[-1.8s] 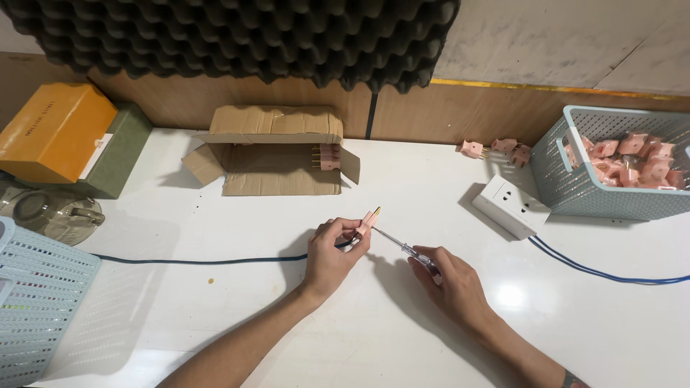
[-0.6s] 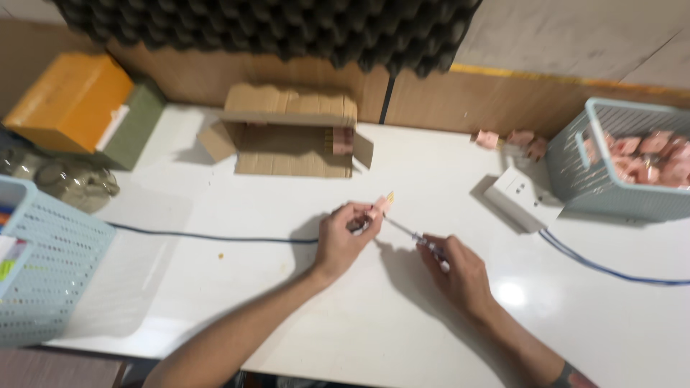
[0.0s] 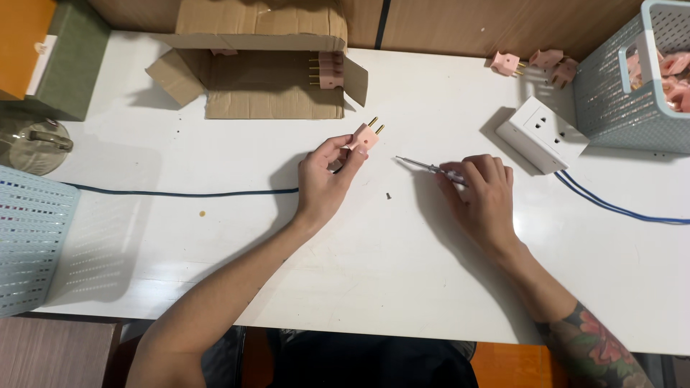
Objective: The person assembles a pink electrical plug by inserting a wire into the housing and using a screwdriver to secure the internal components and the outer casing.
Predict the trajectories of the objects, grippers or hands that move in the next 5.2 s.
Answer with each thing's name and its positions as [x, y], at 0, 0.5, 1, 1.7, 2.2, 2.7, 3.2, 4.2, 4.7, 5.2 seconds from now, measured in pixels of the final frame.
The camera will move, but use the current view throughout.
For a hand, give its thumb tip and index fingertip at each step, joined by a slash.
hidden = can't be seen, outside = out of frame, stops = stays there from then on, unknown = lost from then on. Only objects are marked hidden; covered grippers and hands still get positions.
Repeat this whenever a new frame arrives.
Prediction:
pink plug body with brass pins: [365, 137] [372, 140] [394, 164] [400, 174] [402, 171] [402, 168] [401, 172] [402, 210] [416, 245] [413, 216]
pink plug cover: [364, 140] [371, 142] [394, 166] [401, 177] [402, 173] [401, 172] [402, 175] [402, 207] [415, 248] [413, 218]
clear-handled screwdriver: [434, 169] [435, 152] stops
dark blue cable: [199, 195] [193, 191] [200, 188] [204, 190] [201, 190] [202, 190] [204, 191] [209, 186] [224, 191] [223, 199]
left hand: [362, 149]/[358, 142] [368, 152]/[367, 144] [389, 179]/[385, 167] [389, 191]/[391, 175] [391, 184]/[393, 175] [396, 182]/[398, 175] [392, 184]/[392, 174] [389, 190]/[395, 204] [405, 243]/[409, 243] [406, 221]/[405, 201]
right hand: [443, 174]/[448, 169] [397, 187]/[396, 181] [402, 177]/[407, 174] [404, 177]/[411, 171] [403, 179]/[415, 155] [403, 178]/[415, 152] [405, 185]/[418, 162] [405, 213]/[409, 199] [426, 256]/[422, 254] [432, 225]/[430, 191]

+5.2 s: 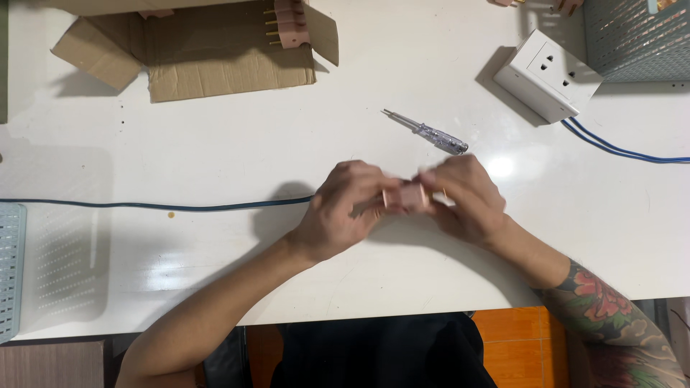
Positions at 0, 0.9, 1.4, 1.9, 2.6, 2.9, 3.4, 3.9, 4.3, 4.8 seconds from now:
pink plug body with brass pins: [405, 197] [397, 154] [396, 152] [390, 150] [392, 151] [392, 152] [357, 118] stops
pink plug cover: [405, 199] [398, 158] [397, 156] [392, 154] [393, 156] [394, 156] [357, 122] stops
clear-handled screwdriver: [425, 131] [425, 131] [425, 131] [425, 131] [425, 131] [425, 131] [443, 110] [414, 151] stops
small dark screw: hidden hidden hidden [394, 158] [395, 160] [397, 160] [357, 124] [361, 128] stops
dark blue cable: [178, 208] [174, 199] [177, 197] [173, 199] [174, 200] [175, 198] [158, 208] stops
left hand: [398, 202]/[395, 180] [392, 172]/[390, 167] [394, 169]/[392, 164] [391, 169]/[389, 163] [393, 170]/[391, 163] [391, 172]/[391, 165] [357, 137]/[353, 130] [361, 139]/[358, 133] stops
right hand: [428, 204]/[423, 167] [395, 170]/[395, 139] [397, 164]/[395, 137] [403, 161]/[411, 147] [409, 157]/[411, 153] [407, 156]/[417, 144] [448, 121]/[451, 108] [422, 154]/[419, 148] stops

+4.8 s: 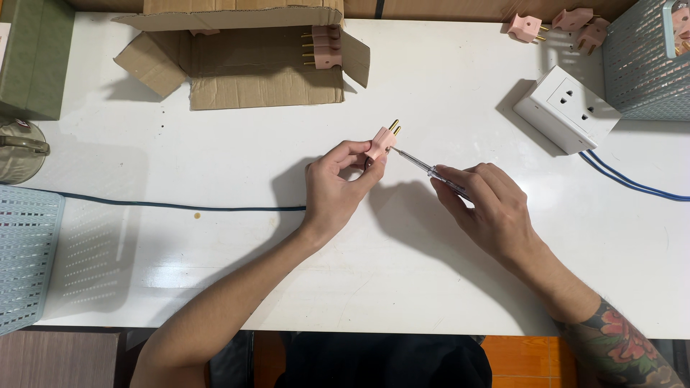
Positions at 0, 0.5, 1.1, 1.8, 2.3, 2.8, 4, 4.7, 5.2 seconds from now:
right hand: [442, 177]/[441, 171] [439, 180]/[439, 172] [436, 180]/[435, 173] [437, 181]/[435, 175] [436, 184]/[434, 176] [432, 186]/[432, 177] stops

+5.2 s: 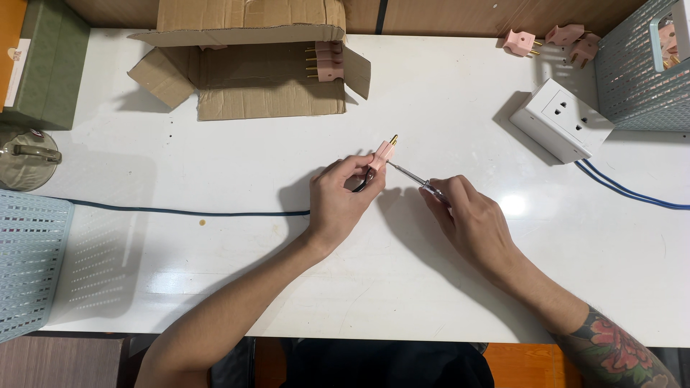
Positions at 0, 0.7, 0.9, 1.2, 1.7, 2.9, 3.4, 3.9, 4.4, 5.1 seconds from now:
pink plug body with brass pins: [381, 154] [380, 154] [379, 153] [381, 154] [386, 158] [417, 186] stops
pink plug cover: [384, 157] [383, 157] [383, 156] [384, 157] [389, 161] [418, 188] [414, 185] [431, 167] [439, 157] [440, 157]
clear-handled screwdriver: [426, 185] [425, 184] [425, 185] [426, 185] [425, 190] [439, 171] [435, 173] [453, 156] [458, 152] [433, 179]
small dark screw: [387, 162] [387, 160] [387, 161] [387, 162] [391, 165] [413, 203] stops
dark blue cable: [199, 213] [200, 214] [199, 213] [200, 213] [200, 212] [218, 200] [218, 194] [214, 195] [212, 199] [215, 193]
left hand: [379, 170]/[373, 164] [380, 170]/[374, 163] [379, 170]/[373, 164] [379, 171]/[373, 165] [383, 173]/[376, 165] [406, 187]/[409, 188] [409, 195]/[416, 174] [413, 197]/[405, 175] [407, 193]/[408, 174] [408, 194]/[411, 184]
right hand: [431, 196]/[434, 184] [430, 192]/[429, 184] [429, 193]/[428, 185] [431, 191]/[429, 184] [427, 197]/[427, 187] [421, 189]/[416, 184] [419, 201]/[421, 171] [437, 178]/[439, 160] [443, 170]/[462, 141] [422, 196]/[425, 172]

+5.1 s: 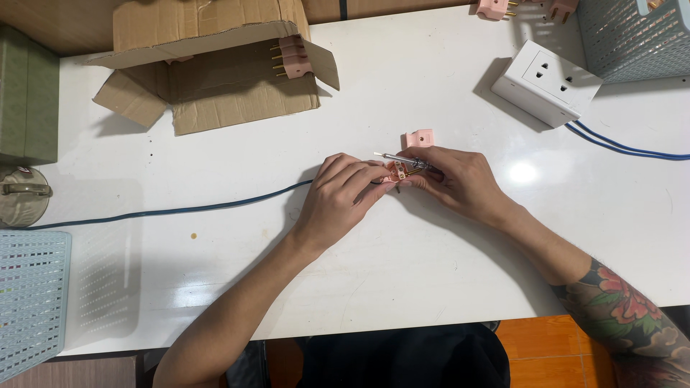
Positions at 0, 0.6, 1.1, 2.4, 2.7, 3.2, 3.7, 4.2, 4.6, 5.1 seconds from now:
pink plug body with brass pins: [398, 172] [396, 172] [396, 171] [390, 160] [387, 158] [384, 162] [385, 166] [387, 172] [385, 176] [382, 176]
pink plug cover: [419, 139] [419, 139] [419, 139] [419, 139] [419, 139] [419, 139] [417, 142] [412, 144] [386, 174] [384, 176]
clear-handled screwdriver: [415, 163] [416, 163] [415, 162] [437, 144] [440, 128] [447, 115] [442, 126] stops
left hand: [389, 182]/[390, 172] [383, 183]/[390, 175] [382, 178]/[380, 172] [381, 181]/[380, 173] [374, 175]/[372, 170] [373, 177]/[371, 175] [373, 179]/[371, 178] [374, 182]/[371, 182] [375, 184]/[370, 179] [375, 187]/[371, 161]
right hand: [406, 181]/[407, 156] [407, 179]/[409, 156] [408, 179]/[407, 155] [418, 167]/[426, 135] [422, 146]/[431, 112] [456, 120]/[456, 110] [424, 150]/[425, 131] [419, 153]/[417, 134] [401, 184]/[396, 167] [399, 185]/[389, 175]

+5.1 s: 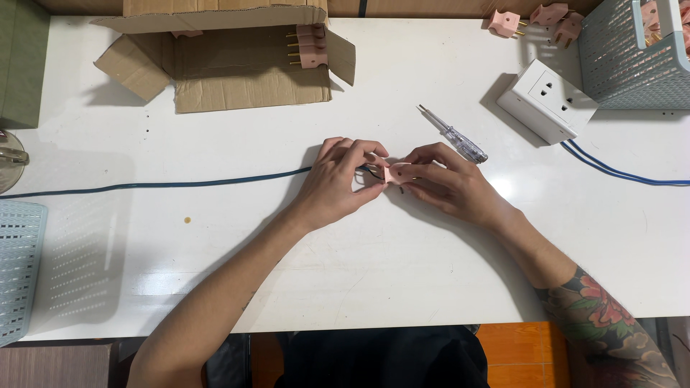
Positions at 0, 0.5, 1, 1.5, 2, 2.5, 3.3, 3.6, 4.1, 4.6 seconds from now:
pink plug body with brass pins: [392, 175] [398, 183] [403, 181] [381, 144] [385, 156] [398, 166] [397, 167] [398, 167] [402, 169] [399, 165]
pink plug cover: [396, 174] [399, 182] [404, 178] [383, 146] [386, 159] [401, 170] [401, 171] [402, 171] [407, 172] [401, 168]
small dark screw: [401, 191] [401, 191] [401, 191] [401, 191] [399, 194] [402, 182] [405, 176] [405, 174] [402, 173] [398, 172]
dark blue cable: [187, 184] [189, 182] [187, 188] [182, 198] [178, 201] [185, 201] stops
left hand: [384, 185]/[384, 158] [392, 193]/[391, 172] [397, 183]/[395, 174] [382, 156]/[374, 142] [384, 166]/[380, 156] [396, 180]/[394, 168] [398, 184]/[392, 172] [399, 183]/[391, 172] [402, 186]/[395, 172] [396, 179]/[390, 163]
right hand: [408, 185]/[399, 173] [406, 193]/[398, 176] [413, 184]/[408, 172] [420, 174]/[414, 165] [404, 197]/[412, 188] [410, 181]/[416, 177] [407, 172]/[415, 171] [408, 171]/[416, 170] [409, 178]/[430, 144] [405, 178]/[416, 150]

